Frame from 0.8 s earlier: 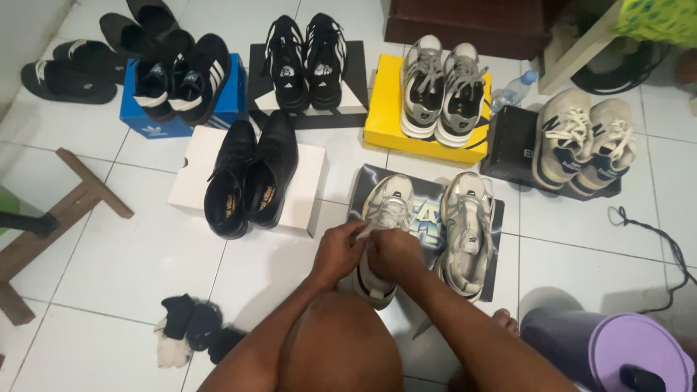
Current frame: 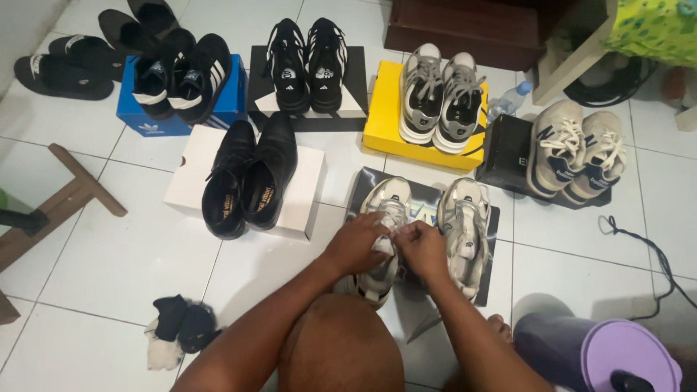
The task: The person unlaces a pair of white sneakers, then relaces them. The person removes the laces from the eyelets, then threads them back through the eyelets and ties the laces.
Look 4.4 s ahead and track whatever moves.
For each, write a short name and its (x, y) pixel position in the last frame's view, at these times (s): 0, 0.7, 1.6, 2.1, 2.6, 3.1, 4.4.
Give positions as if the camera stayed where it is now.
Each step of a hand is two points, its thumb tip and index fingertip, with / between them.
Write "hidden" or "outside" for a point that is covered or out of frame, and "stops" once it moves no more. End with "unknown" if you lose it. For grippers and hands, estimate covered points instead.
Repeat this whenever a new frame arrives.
white shoelace: (391, 224) (389, 220) (402, 227) (396, 222) (406, 230) (402, 238) (398, 232)
left hand: (384, 258)/(387, 233) (371, 246)/(382, 229) (366, 242)/(382, 230) (372, 253)/(382, 231) (397, 223)/(397, 223) (387, 231)/(387, 226) (378, 224)/(379, 206)
right hand: (393, 238)/(403, 236) (395, 252)/(398, 243) (417, 252)/(423, 237) (434, 279)/(439, 273) (403, 251)/(416, 254) (399, 250)/(413, 258) (412, 246)/(417, 248)

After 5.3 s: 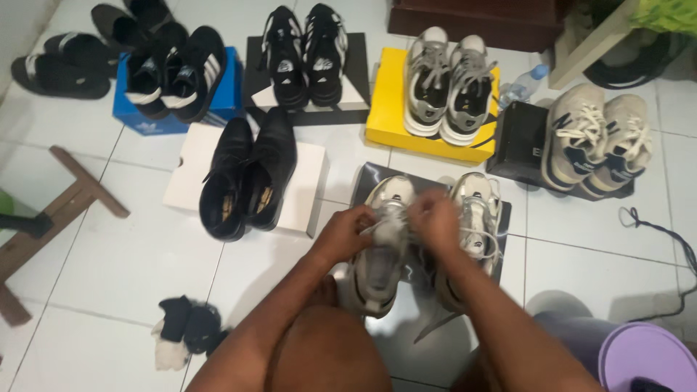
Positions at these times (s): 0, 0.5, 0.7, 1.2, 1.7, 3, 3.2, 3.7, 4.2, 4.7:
white shoelace: (401, 222) (392, 219) (419, 212) (429, 220) (411, 224) (426, 227) (456, 229) (411, 224) stops
left hand: (375, 238)/(377, 221) (375, 239)/(375, 224) (376, 240)/(375, 226) (382, 241)/(381, 226) (385, 236)/(389, 230) (371, 233)/(376, 209) (374, 232)/(376, 204) (393, 228)/(401, 220) (393, 221)/(394, 218) (401, 230)/(411, 222)
right hand: (408, 211)/(413, 209) (389, 222)/(387, 217) (452, 177)/(451, 174) (481, 170)/(488, 157) (408, 248)/(420, 235) (482, 252)/(478, 249) (584, 241)/(580, 251) (400, 246)/(417, 239) (410, 246)/(423, 235) (404, 250)/(418, 226)

